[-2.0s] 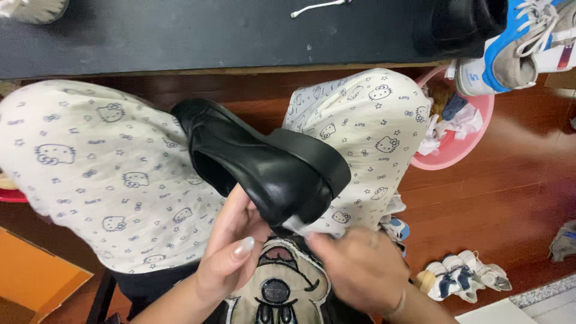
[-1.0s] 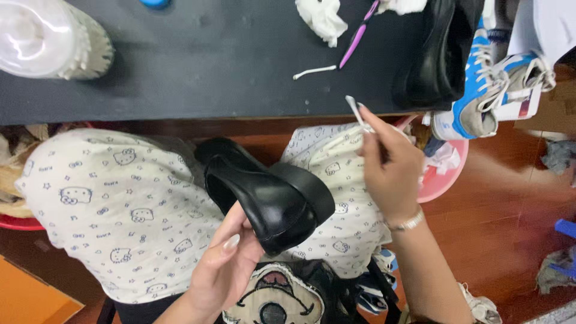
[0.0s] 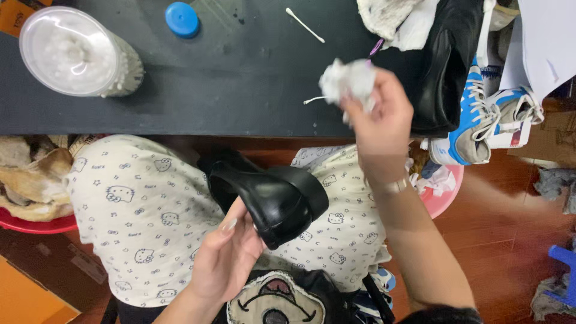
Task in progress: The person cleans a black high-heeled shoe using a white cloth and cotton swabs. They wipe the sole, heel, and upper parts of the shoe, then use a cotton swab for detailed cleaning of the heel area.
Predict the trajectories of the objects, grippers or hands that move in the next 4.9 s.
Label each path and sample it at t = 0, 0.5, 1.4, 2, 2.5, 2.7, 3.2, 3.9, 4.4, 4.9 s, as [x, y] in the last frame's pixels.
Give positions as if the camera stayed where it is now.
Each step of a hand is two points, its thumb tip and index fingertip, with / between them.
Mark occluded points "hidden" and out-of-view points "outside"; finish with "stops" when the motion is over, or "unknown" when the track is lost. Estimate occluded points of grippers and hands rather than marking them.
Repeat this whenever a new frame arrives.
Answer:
black leather shoe: [267, 196] [274, 207] [291, 202] [283, 200] [253, 185] [248, 181] [251, 181] [289, 201] [268, 172] [280, 203]
crumpled white tissue: [347, 83] [320, 214] [383, 237] [336, 79] stops
stained white cloth: [385, 15] [385, 15] [385, 15] [385, 15] [385, 15] outside outside [368, 215] [312, 207] [335, 163]
left hand: [230, 224]/[268, 190] [250, 236]/[289, 195] [228, 214]/[285, 185] [253, 227]/[277, 186] [266, 220]/[257, 179] [255, 205]/[250, 173] [231, 199]/[246, 165] [266, 213]/[299, 186] [239, 198]/[295, 190] [207, 218]/[265, 194]
right hand: [344, 97]/[350, 83] [337, 229]/[314, 185] [385, 248]/[371, 221] [399, 130]/[432, 94] [385, 29]/outside [374, 4]/outside outside [370, 216]/[394, 193] [297, 257]/[277, 240] [352, 145]/[345, 132]

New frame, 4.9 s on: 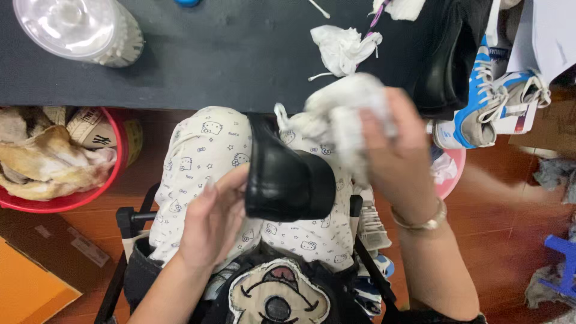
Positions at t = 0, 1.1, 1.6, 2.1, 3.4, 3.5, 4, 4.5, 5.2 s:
black leather shoe: [286, 176] [295, 179] [280, 156] [291, 188] [329, 160] [326, 163] [324, 170] [322, 177] [322, 177]
stained white cloth: [347, 117] [316, 115] [314, 175] [301, 131] [281, 176] [278, 181] [268, 175] [276, 196] [285, 209]
left hand: [212, 185]/[270, 168] [257, 253]/[280, 199] [255, 220]/[288, 200] [261, 235]/[301, 199] [246, 250]/[284, 175] [249, 252]/[287, 180] [254, 260]/[280, 182] [259, 262]/[277, 201] [257, 274]/[286, 206]
right hand: [362, 116]/[356, 103] [331, 102]/[326, 103] [304, 234]/[272, 214] [312, 124]/[309, 93] [279, 204]/[290, 178] [276, 205]/[285, 176] [279, 190]/[281, 159] [277, 225]/[282, 201] [280, 223]/[291, 211]

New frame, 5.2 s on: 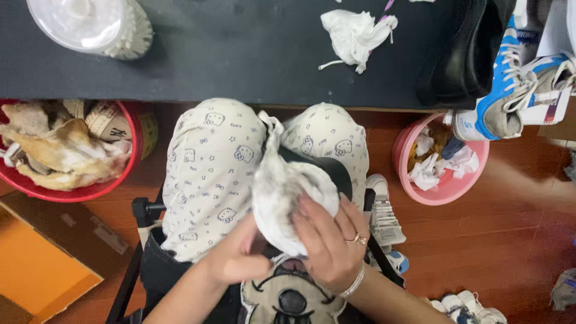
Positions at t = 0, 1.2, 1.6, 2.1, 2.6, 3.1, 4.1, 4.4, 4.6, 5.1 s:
black leather shoe: [328, 171] [253, 176] [313, 207] [376, 176] [315, 62] [312, 57] [314, 64] [332, 68] [319, 69] [317, 74]
stained white cloth: [290, 200] [299, 196] [377, 68] [405, 50] stops
left hand: [264, 267]/[293, 200] [261, 278]/[301, 203] [256, 291]/[315, 230] [400, 225]/[404, 185] [291, 223]/[291, 197] [294, 149]/[297, 106] [305, 205]/[291, 154] [308, 213]/[311, 166] [314, 208]/[333, 178] [332, 205]/[344, 148]
right hand: [286, 216]/[296, 203] [298, 238]/[305, 202] [413, 55]/[405, 39] [398, 107]/[411, 75] [346, 113]/[303, 79] [294, 148]/[314, 91] [331, 102]/[323, 75] [357, 92]/[321, 81] [350, 98]/[301, 82] [357, 110]/[322, 92]

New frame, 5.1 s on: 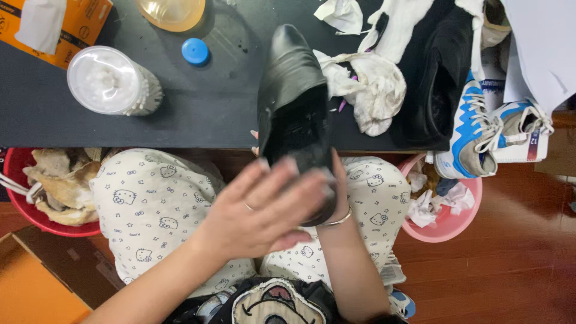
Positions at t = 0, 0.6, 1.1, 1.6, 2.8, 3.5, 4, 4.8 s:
black leather shoe: [295, 117] [295, 224] [266, 189] [274, 145] [263, 171] [260, 173] [242, 227] [172, 189]
white spray bottle with teal nozzle: outside outside outside hidden [312, 240] [344, 141] outside outside
left hand: [307, 227]/[310, 180] [304, 297]/[292, 277] [221, 172]/[256, 168] [249, 128]/[270, 135] [234, 159]/[269, 161] [226, 167]/[263, 166] [119, 224]/[190, 247] outside/[97, 245]
right hand: [330, 145]/[300, 131] [367, 121]/[331, 138] outside unknown

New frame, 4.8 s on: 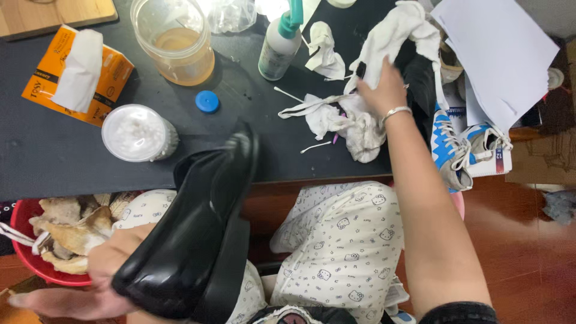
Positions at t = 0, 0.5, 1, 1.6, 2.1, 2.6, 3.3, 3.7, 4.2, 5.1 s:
black leather shoe: [198, 229] [230, 224] [252, 213] [241, 170] [276, 266] [298, 261] [272, 219] [310, 242] [272, 227] [291, 261]
clean white cloth: [392, 38] [390, 37] [331, 152] [312, 244] [405, 251] [351, 270] [295, 250] [381, 215] [322, 249] [304, 219]
left hand: [23, 296]/[137, 290] [88, 308]/[171, 269] [136, 262]/[202, 262] [184, 271]/[218, 262] [191, 256]/[228, 291] [243, 267]/[277, 266] [259, 252]/[300, 259] [244, 241]/[305, 236] [244, 248]/[302, 238] [228, 251]/[278, 244]
right hand: [358, 81]/[391, 48] [385, 51]/[399, 47] [356, 145]/[373, 126] [395, 235]/[373, 211] [416, 228]/[380, 197] [377, 299]/[365, 254] [295, 273]/[294, 229] [403, 216]/[424, 185] [304, 276]/[312, 229] [287, 233]/[287, 225]

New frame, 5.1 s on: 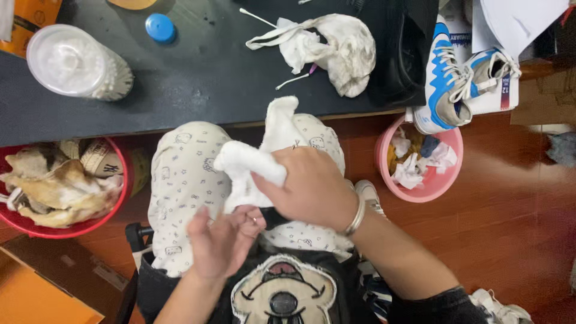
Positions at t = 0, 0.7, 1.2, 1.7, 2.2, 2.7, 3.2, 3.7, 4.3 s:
black leather shoe: [273, 216] [286, 183] [232, 149] [255, 144] [259, 154] [250, 156] [250, 156] [250, 156] [260, 186]
clean white cloth: [263, 162] [289, 116] [354, 109] [270, 213] [388, 225] [381, 236] [385, 246] [393, 198] [248, 157]
left hand: [200, 207]/[259, 200] [176, 175]/[266, 173] [120, 142]/[212, 129] [114, 160]/[229, 135] [150, 150]/[228, 138] [333, 293]/[312, 262] [340, 303]/[353, 280] [285, 235]/[237, 177] [231, 157]/[270, 148]
right hand: [259, 185]/[262, 178] [287, 105]/[273, 97] [324, 140]/[336, 114] [263, 234]/[265, 210] [419, 229]/[407, 195] [355, 236]/[348, 202] [274, 235]/[285, 197] [409, 214]/[367, 204] [275, 225]/[283, 174]

